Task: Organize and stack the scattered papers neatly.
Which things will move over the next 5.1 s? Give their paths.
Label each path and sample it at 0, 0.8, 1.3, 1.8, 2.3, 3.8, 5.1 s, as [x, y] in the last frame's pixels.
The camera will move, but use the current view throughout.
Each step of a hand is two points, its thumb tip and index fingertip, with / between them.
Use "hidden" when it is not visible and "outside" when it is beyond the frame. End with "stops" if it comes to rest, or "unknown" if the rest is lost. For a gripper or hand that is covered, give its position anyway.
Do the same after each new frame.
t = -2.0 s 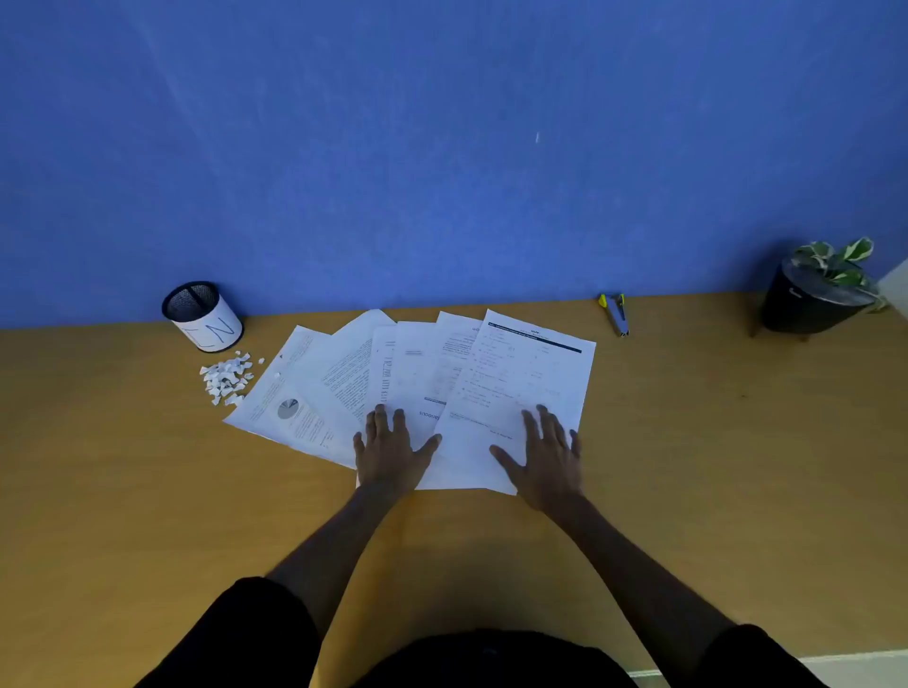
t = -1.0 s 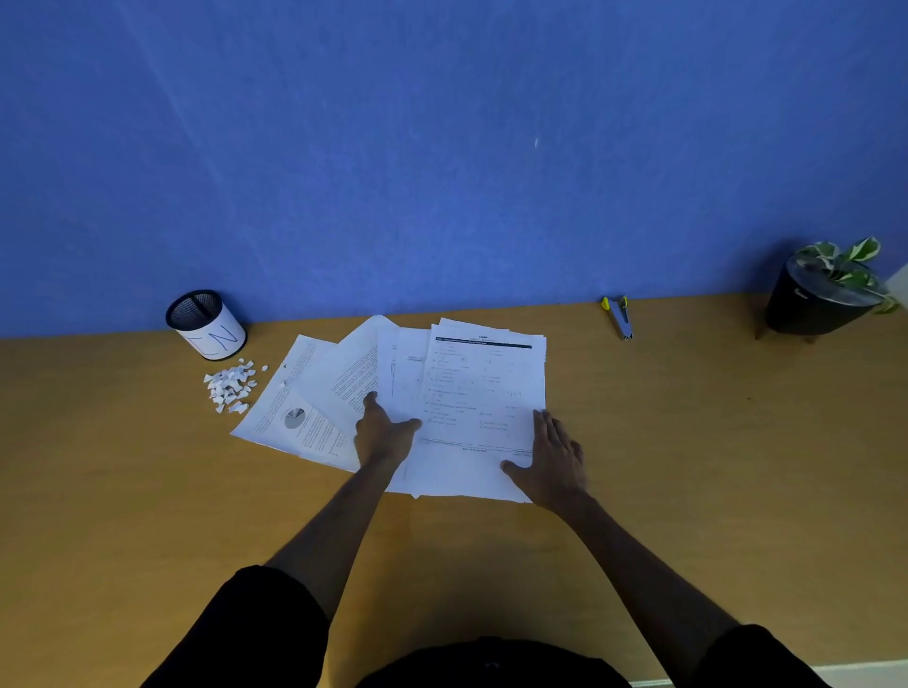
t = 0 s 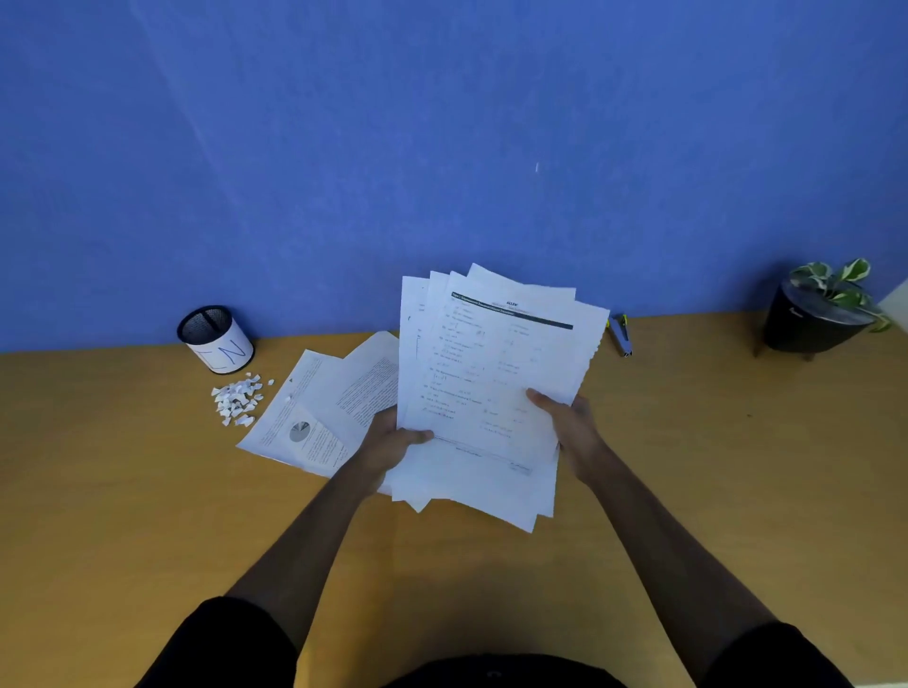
stack of printed worksheets: [490, 397] [494, 408] [502, 420] [482, 395] [522, 380] [530, 375] [493, 380]
printed sheets with text and pie chart: [333, 409] [333, 409] [333, 409] [333, 409] [359, 415] [376, 417] [262, 400]
left hand: [436, 436]/[433, 405] [463, 416]/[454, 383] [466, 428]/[456, 397] [441, 401]/[437, 389] [373, 442]/[346, 468] [373, 463]/[363, 461] [210, 445]/[210, 425]
right hand: [528, 391]/[530, 383] [530, 408]/[541, 389] [538, 437]/[545, 422] [556, 414]/[543, 411] [585, 407]/[577, 411] [594, 399]/[581, 398] [566, 399]/[556, 396]

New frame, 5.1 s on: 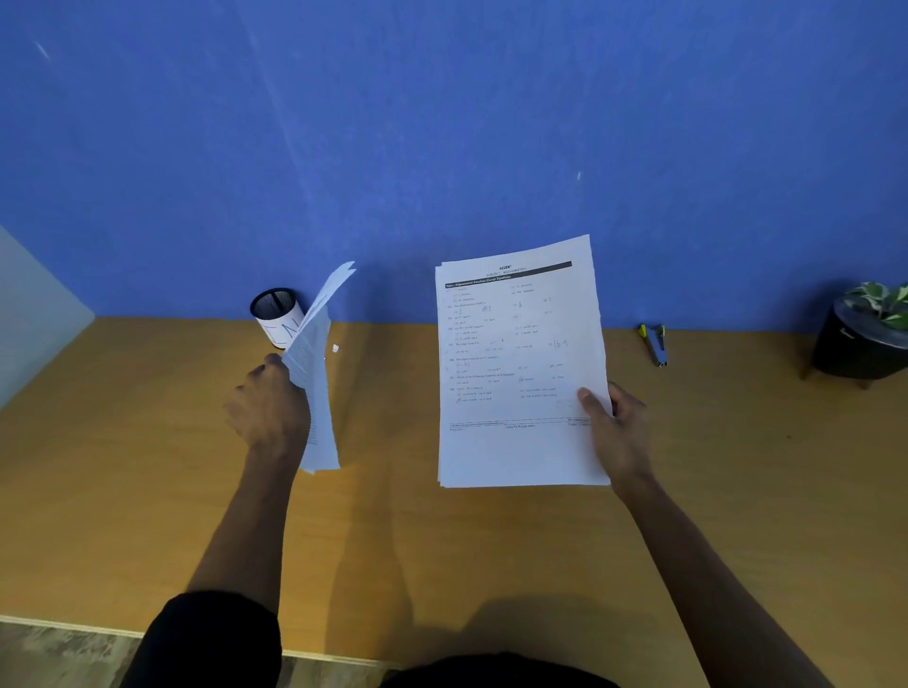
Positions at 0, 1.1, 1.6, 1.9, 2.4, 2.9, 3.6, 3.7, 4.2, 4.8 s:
stack of printed worksheets: [519, 366] [472, 336] [481, 331] [488, 342] [505, 377] [505, 388] [471, 332] [472, 321] [492, 331] [492, 370]
printed sheets with text and pie chart: [315, 366] [373, 321] [381, 288] hidden hidden hidden hidden hidden hidden hidden
left hand: [270, 395]/[272, 380] [380, 367]/[397, 357] [411, 321]/[429, 316] [456, 351]/[448, 329] [481, 356]/[473, 328] [477, 375]/[473, 353] [444, 332]/[437, 316] [438, 324]/[431, 309] [389, 308]/[396, 301] [422, 388]/[424, 379]
right hand: [587, 389]/[578, 386] [534, 362]/[531, 354] [535, 355]/[533, 337] [530, 370]/[533, 349] [544, 355]/[555, 339] [543, 381]/[552, 364] [556, 391]/[562, 386] [561, 387]/[569, 375] [570, 369]/[569, 362] [570, 389]/[562, 384]

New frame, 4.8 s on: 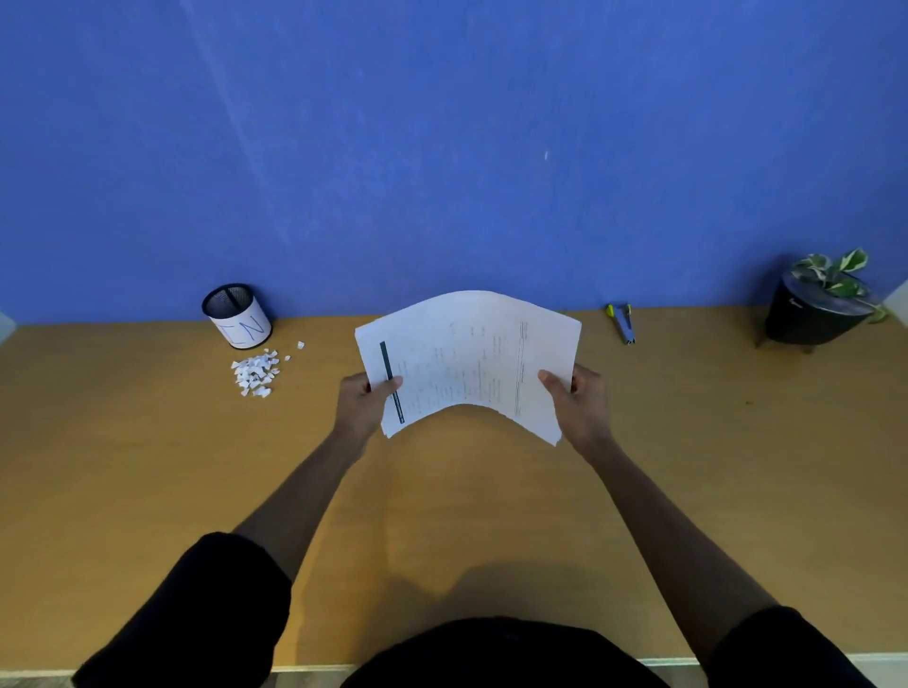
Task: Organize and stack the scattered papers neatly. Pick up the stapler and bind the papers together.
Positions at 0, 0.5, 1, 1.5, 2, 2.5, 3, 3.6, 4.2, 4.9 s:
stack of printed worksheets: [470, 357] [474, 376] [482, 360] [492, 339] [489, 341] [486, 355] [487, 355] [487, 363] [493, 355] [466, 327]
left hand: [399, 381]/[400, 372] [412, 394]/[407, 387] [404, 335]/[403, 332] [424, 309]/[424, 303] [384, 270]/[403, 269] [372, 247]/[422, 247] [370, 230]/[400, 217] [355, 223]/[398, 237] [410, 286]/[423, 277] [422, 271]/[434, 266]
right hand: [549, 371]/[541, 367] [549, 405]/[547, 397] [558, 333]/[573, 321] [541, 303]/[532, 307] [558, 306]/[550, 299] [549, 321]/[537, 316] [548, 321]/[538, 315] [548, 325]/[534, 319] [554, 324]/[542, 320] [597, 298]/[618, 291]

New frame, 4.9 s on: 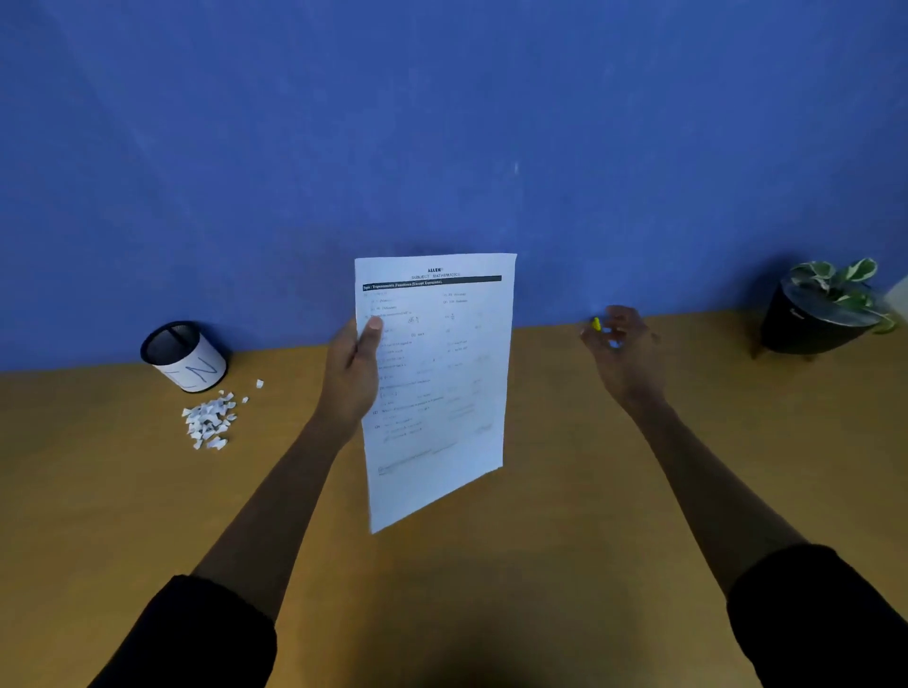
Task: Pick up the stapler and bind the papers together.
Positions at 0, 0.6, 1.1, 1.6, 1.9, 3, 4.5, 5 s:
stack of printed worksheets: [433, 377] [435, 345] [439, 339] [443, 338] [446, 341] [464, 376] [479, 384] [449, 376]
blue and yellow stapler: [606, 332] [605, 325] [606, 325] [611, 314] [621, 297] [552, 226] [527, 253] [557, 241]
left hand: [376, 318]/[391, 308] [384, 295]/[400, 288] [388, 293]/[402, 282] [393, 290]/[408, 279] [394, 290]/[412, 280] [434, 288]/[458, 272] [467, 293]/[479, 276] [426, 286]/[444, 276]
right hand: [581, 326]/[604, 315] [594, 331]/[617, 324] [601, 329]/[621, 342] [614, 307]/[602, 312] [624, 288]/[599, 283] [523, 231]/[516, 223] [497, 268]/[489, 228] [522, 267]/[523, 220]

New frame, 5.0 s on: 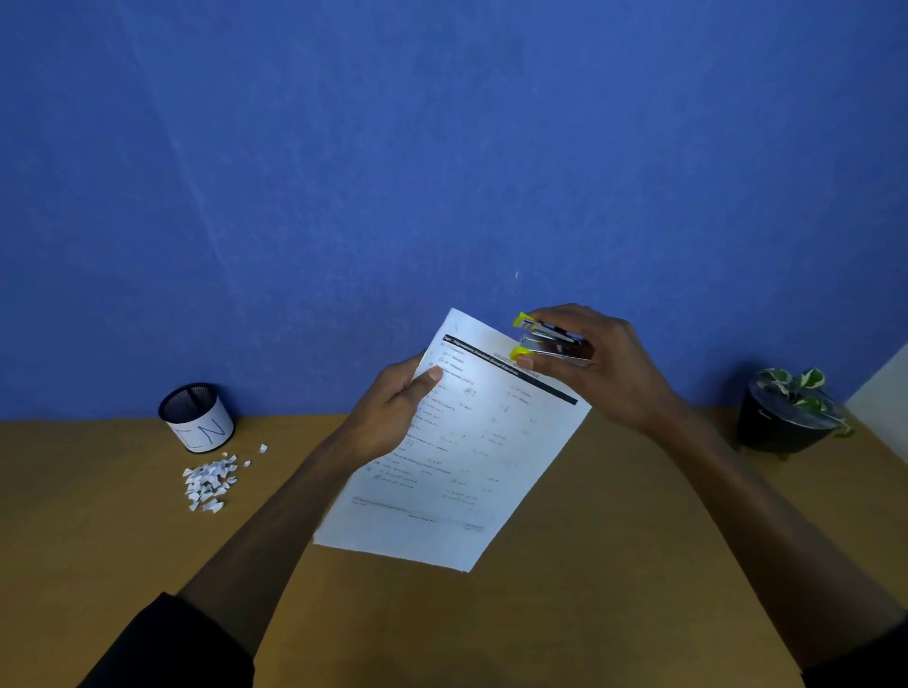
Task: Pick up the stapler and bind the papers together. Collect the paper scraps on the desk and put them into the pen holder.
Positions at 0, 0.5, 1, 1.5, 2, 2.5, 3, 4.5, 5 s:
stack of printed worksheets: [454, 447] [438, 432] [438, 417] [439, 411] [439, 401] [447, 410] [451, 424] [452, 431] [455, 424]
blue and yellow stapler: [550, 340] [582, 367] [605, 420] [603, 435] [595, 413] [599, 426] stops
left hand: [440, 367]/[455, 360] [409, 362]/[426, 359] [399, 352]/[418, 351] [400, 351]/[416, 347] [402, 349]/[421, 344] [414, 351]/[433, 346] [435, 358]/[450, 358] [445, 414]/[430, 372] [396, 437]/[399, 417]
right hand: [522, 358]/[524, 321] [561, 371]/[572, 350] [588, 406]/[606, 418] [591, 427]/[608, 442] [585, 414]/[605, 422] [584, 341]/[587, 344] [517, 325]/[511, 353] [493, 338]/[484, 359] [503, 346]/[496, 342]

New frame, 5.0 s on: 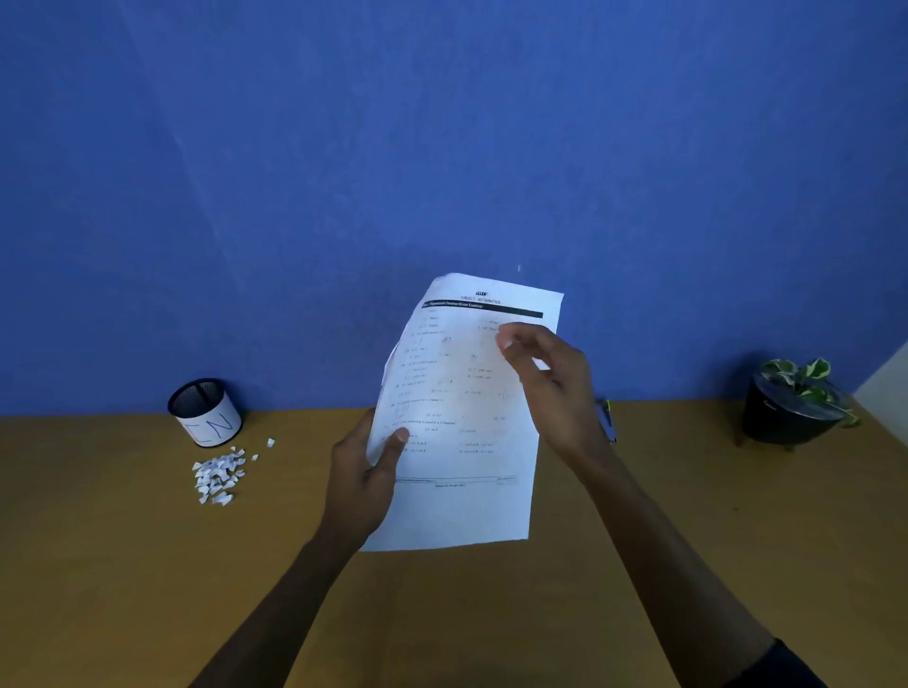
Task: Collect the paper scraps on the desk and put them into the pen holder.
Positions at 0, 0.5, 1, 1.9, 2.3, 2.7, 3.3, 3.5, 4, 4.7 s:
stack of printed worksheets: [458, 416] [460, 427] [476, 495] [474, 495] [472, 493] [476, 485] stops
left hand: [400, 428]/[402, 409] [405, 438]/[408, 409] [411, 514]/[408, 482] [408, 522]/[420, 484] [401, 510]/[390, 482] [294, 515]/[284, 488] [190, 519]/[174, 468] [196, 511]/[186, 459] [211, 500]/[212, 457] [188, 481]/[203, 472]
right hand: [504, 337]/[498, 334] [543, 443]/[536, 432] [543, 496]/[538, 486] [513, 495]/[517, 492] [502, 482]/[521, 468] [401, 491]/[414, 459] [274, 493]/[298, 441] [249, 500]/[287, 438] [213, 504]/[235, 447] [220, 475]/[228, 475]

